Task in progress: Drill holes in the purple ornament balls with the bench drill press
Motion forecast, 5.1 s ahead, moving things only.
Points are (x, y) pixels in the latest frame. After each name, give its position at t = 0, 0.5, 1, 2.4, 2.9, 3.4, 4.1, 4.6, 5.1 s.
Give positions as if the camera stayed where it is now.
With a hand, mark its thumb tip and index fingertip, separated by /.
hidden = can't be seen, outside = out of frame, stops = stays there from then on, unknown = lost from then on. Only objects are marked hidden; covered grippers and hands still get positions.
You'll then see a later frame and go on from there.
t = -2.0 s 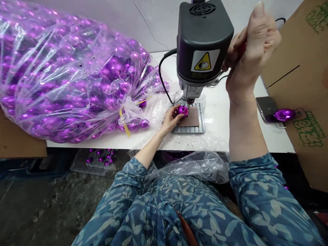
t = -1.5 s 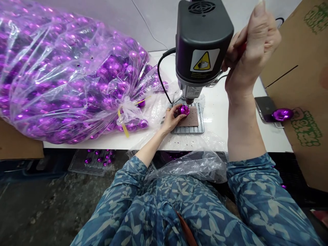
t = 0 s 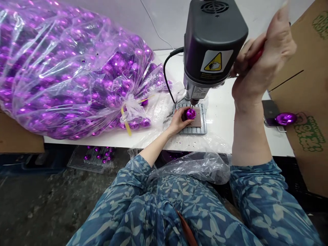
shiny purple ornament ball: (190, 114) (191, 114) (190, 114) (171, 161) hidden hidden hidden hidden hidden
drill press feed lever with red grip: (255, 59) (241, 91) (236, 101) (252, 58) (254, 55) (244, 60) (254, 55) (255, 55) (251, 55)
clear plastic bin liner: (199, 167) (199, 167) (199, 167) (199, 167) (211, 185) (213, 200) (197, 177) stops
left hand: (194, 121)/(191, 109) (194, 121)/(191, 109) (194, 121)/(191, 109) (175, 168)/(173, 156) (204, 193)/(213, 179) (202, 196)/(212, 191) (163, 95)/(167, 89) unknown
right hand: (290, 10)/(239, 38) (264, 69)/(242, 99) (248, 98)/(230, 106) (288, 6)/(258, 55) (282, 18)/(255, 52) (276, 20)/(249, 47) (282, 2)/(254, 58) outside/(256, 59) outside/(256, 58)

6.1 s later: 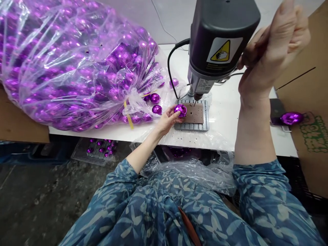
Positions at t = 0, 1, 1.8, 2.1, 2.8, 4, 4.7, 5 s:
shiny purple ornament ball: (180, 111) (193, 97) (183, 98) (173, 110) (182, 107) (190, 108) (193, 110) (193, 110)
left hand: (182, 111)/(180, 106) (168, 105)/(172, 106) (185, 103)/(185, 94) (171, 105)/(174, 104) (184, 106)/(182, 100) (192, 113)/(189, 102) (195, 116)/(193, 104) (196, 116)/(194, 104)
right hand: outside/(263, 44) (309, 1)/(267, 45) outside/(266, 44) outside/(265, 43) outside/(271, 43) (293, 5)/(273, 40) (293, 6)/(267, 38) (292, 2)/(260, 39)

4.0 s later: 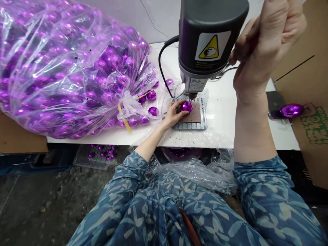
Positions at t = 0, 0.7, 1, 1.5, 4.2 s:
drill press feed lever with red grip: (250, 45) (251, 46) (251, 46) (246, 75) (253, 49)
left hand: (189, 112)/(185, 101) (192, 115)/(190, 102) (194, 115)/(190, 103) (194, 115)/(190, 103) (147, 94)/(156, 94)
right hand: outside/(265, 30) outside/(259, 28) outside/(251, 30) (270, 40)/(239, 71) outside/(253, 47)

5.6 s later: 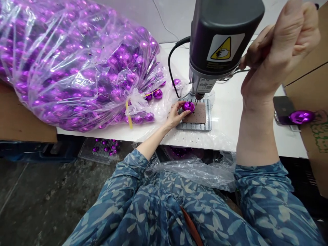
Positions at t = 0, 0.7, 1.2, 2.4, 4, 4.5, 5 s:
shiny purple ornament ball: (189, 107) (196, 110) (195, 109) (196, 110) hidden hidden hidden
shiny purple ornament ball: (177, 83) (177, 83) (177, 83) (177, 83) (176, 82) (161, 89) (169, 113)
drill press feed lever with red grip: (265, 52) (266, 53) (258, 76) (243, 95) (271, 43) (268, 45) (266, 47)
left hand: (190, 110)/(185, 103) (199, 116)/(196, 105) (199, 117)/(196, 105) (197, 116)/(196, 104) (185, 87)/(181, 81) (155, 81)/(159, 81) (169, 107)/(175, 108)
right hand: (308, 1)/(275, 43) (311, 4)/(277, 42) (289, 36)/(257, 72) (247, 94)/(239, 102) outside/(270, 44) outside/(269, 43) outside/(269, 39)

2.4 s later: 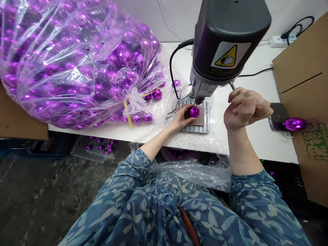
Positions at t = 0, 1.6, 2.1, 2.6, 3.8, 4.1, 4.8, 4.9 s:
shiny purple ornament ball: (177, 84) (176, 83) (160, 90) (168, 116) (191, 109) (195, 111) stops
drill press feed lever with red grip: (243, 101) (274, 54) (272, 55) (269, 57) (268, 59) (267, 59) (258, 86) (255, 90)
left hand: (196, 118)/(195, 106) (184, 89)/(181, 82) (155, 81)/(159, 81) (169, 108)/(174, 110) (191, 113)/(186, 104) (195, 118)/(193, 105) stops
right hand: (247, 101)/(238, 108) (314, 0)/(272, 54) outside/(272, 53) (316, 2)/(272, 50) (312, 8)/(280, 48) (306, 11)/(279, 49) (287, 57)/(264, 85) (282, 65)/(261, 90)

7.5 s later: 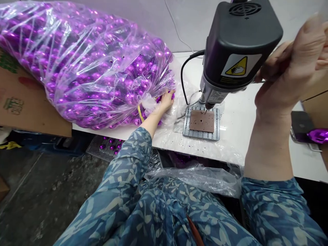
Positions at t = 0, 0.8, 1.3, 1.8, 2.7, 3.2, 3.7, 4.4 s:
shiny purple ornament ball: (171, 96) (188, 119) (192, 119) (196, 119) (204, 118) stops
drill press feed lever with red grip: (284, 67) (280, 66) (280, 69) (279, 69) (277, 71) (276, 86) (264, 100) (255, 109)
left hand: (176, 98)/(176, 93) (186, 115)/(191, 115) (189, 113)/(190, 111) unknown
right hand: outside/(296, 60) (326, 28)/(286, 57) (314, 27)/(285, 57) (320, 23)/(282, 57) (313, 32)/(274, 45) (320, 55)/(269, 70) (288, 88)/(265, 107) (267, 109)/(251, 113)

